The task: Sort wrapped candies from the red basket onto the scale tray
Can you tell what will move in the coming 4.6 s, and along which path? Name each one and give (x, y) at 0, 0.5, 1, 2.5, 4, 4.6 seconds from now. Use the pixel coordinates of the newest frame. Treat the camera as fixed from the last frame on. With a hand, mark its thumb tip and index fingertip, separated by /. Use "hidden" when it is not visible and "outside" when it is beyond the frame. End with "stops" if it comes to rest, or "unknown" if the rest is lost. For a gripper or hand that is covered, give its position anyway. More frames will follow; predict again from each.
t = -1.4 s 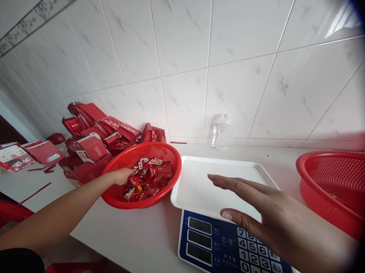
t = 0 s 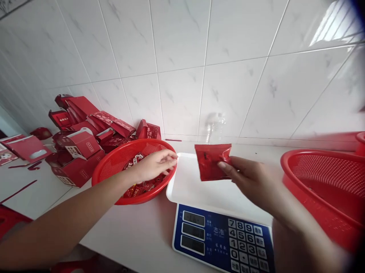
large plain red snack packet: (213, 162) (225, 168) stops
white candy with red flower print: hidden hidden hidden (176, 166) (230, 172) (253, 160)
left hand: (176, 161)/(178, 160) (147, 199)/(153, 184) (153, 195)/(151, 196) (180, 167)/(171, 178) (221, 175)/(218, 175) (220, 181)/(222, 167)
right hand: (216, 161)/(222, 177) (229, 160)/(228, 156) (229, 163)/(227, 159) (191, 178)/(188, 170) (248, 178)/(235, 157) (252, 165)/(236, 146)

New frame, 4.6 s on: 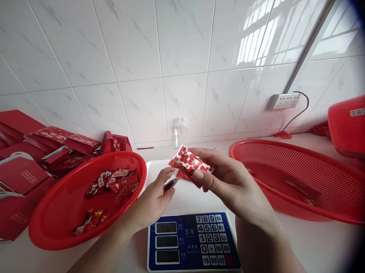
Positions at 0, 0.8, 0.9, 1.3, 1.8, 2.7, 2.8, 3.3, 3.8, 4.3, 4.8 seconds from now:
white candy with red flower print: (191, 165) (175, 189) (175, 191) (170, 191) (172, 192) (175, 192) (174, 192) (176, 193) (173, 183) (188, 190) (188, 190)
dark red and black candy: (170, 184) hidden hidden hidden hidden hidden hidden hidden hidden (173, 193) (173, 193)
left hand: (180, 186)/(181, 171) (173, 190)/(182, 193) (169, 188)/(176, 205) (148, 177)/(167, 196) (147, 179)/(155, 200) (151, 178)/(160, 202) (151, 179)/(160, 202) (149, 188)/(168, 184) (163, 190)/(155, 172) (156, 175)/(140, 152) (129, 189)/(128, 187)
right hand: (189, 170)/(179, 154) (175, 189)/(181, 202) (171, 194)/(183, 206) (173, 173)/(184, 202) (173, 175)/(185, 204) (174, 179)/(187, 206) (174, 178)/(188, 206) (169, 190)/(162, 184) (170, 180)/(167, 183) (203, 161)/(198, 155) (202, 164)/(196, 153)

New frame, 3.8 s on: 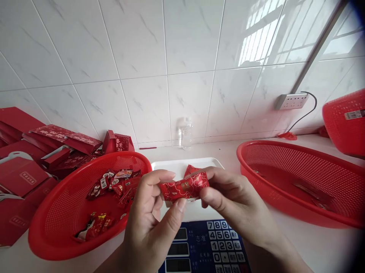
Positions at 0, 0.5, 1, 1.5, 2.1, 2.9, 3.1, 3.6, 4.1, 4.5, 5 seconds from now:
white candy with red flower print: (184, 187) (197, 197) stops
red candy with round white label: hidden hidden hidden hidden hidden (111, 193) (109, 178) (174, 175) (200, 189) stops
small red candy with gold lettering: hidden hidden hidden hidden hidden hidden (102, 190) (169, 198) (182, 182) stops
left hand: (182, 198)/(174, 178) (171, 180)/(155, 154) (136, 192)/(134, 190) (124, 208)/(122, 204) (123, 228)/(120, 232) (121, 197)/(123, 192) (116, 178)/(116, 176) (183, 184)/(177, 177) (180, 180)/(178, 163) (188, 184)/(185, 170) (105, 221)/(104, 219)
right hand: (194, 188)/(186, 190) (215, 163)/(208, 156) (217, 167)/(208, 154) (209, 173)/(202, 162) (206, 179)/(198, 164) (203, 181)/(193, 165) (203, 181)/(194, 164) (181, 182)/(171, 164) (205, 167)/(196, 155) (207, 168)/(198, 155) (204, 167)/(197, 156)

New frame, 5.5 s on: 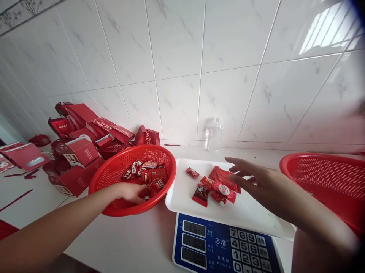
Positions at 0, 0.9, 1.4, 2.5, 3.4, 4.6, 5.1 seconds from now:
red candy with round white label: (224, 191) (224, 191) (224, 191) (224, 191) (224, 191) hidden (287, 164)
red and white candy with black lettering: hidden (155, 173) (202, 173) (188, 184) stops
red and orange snack packet: hidden (149, 180) (204, 158) (206, 188) (239, 174) hidden hidden
left hand: (148, 203)/(149, 198) (153, 168)/(152, 169) (198, 171)/(191, 169) (182, 187)/(179, 179) (179, 188)/(178, 182) (178, 188)/(182, 185) (178, 189)/(182, 184)
right hand: (229, 173)/(223, 162) (227, 174)/(220, 161) (216, 162)/(211, 156) (212, 214)/(210, 209) (233, 180)/(239, 180) (220, 193)/(215, 182) (287, 162)/(281, 164)

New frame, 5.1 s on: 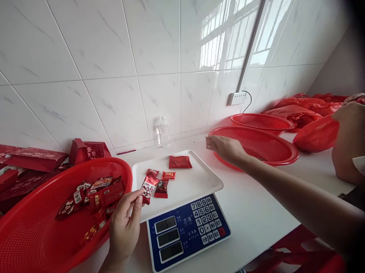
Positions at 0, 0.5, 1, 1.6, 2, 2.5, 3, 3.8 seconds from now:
dark red and black candy: (161, 189) (161, 189) (161, 189) (160, 189) (161, 186) (160, 170) (223, 135) hidden
red and white candy with black lettering: (148, 189) (146, 187) (139, 187) (141, 188) (142, 188) (144, 189) (149, 190) (154, 199)
left hand: (142, 198)/(144, 192) (139, 197)/(141, 192) (130, 195)/(131, 190) (132, 196)/(133, 191) (133, 195)/(134, 190) (135, 196)/(137, 192) (141, 198)/(140, 192) (151, 203)/(145, 187)
right hand: (209, 141)/(207, 144) (193, 147)/(191, 143) (145, 194)/(143, 174) (155, 180)/(152, 182) (159, 197)/(151, 181) (157, 176)/(157, 170) (215, 136)/(223, 139) (150, 208)/(159, 216)

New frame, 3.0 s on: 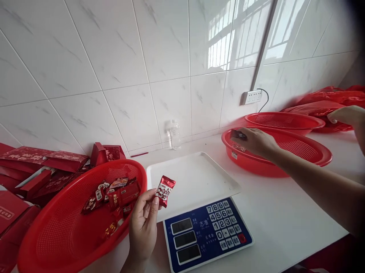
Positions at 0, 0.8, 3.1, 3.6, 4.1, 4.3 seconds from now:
red and white candy with black lettering: (165, 190) (172, 198) hidden (181, 257) (192, 182) (192, 183)
left hand: (158, 197)/(157, 191) (170, 201)/(162, 187) unknown
right hand: (229, 137)/(238, 139) (169, 205)/(177, 215) (204, 211)/(202, 219) (200, 258)/(182, 234) (189, 185)/(183, 175) (192, 187)/(184, 182)

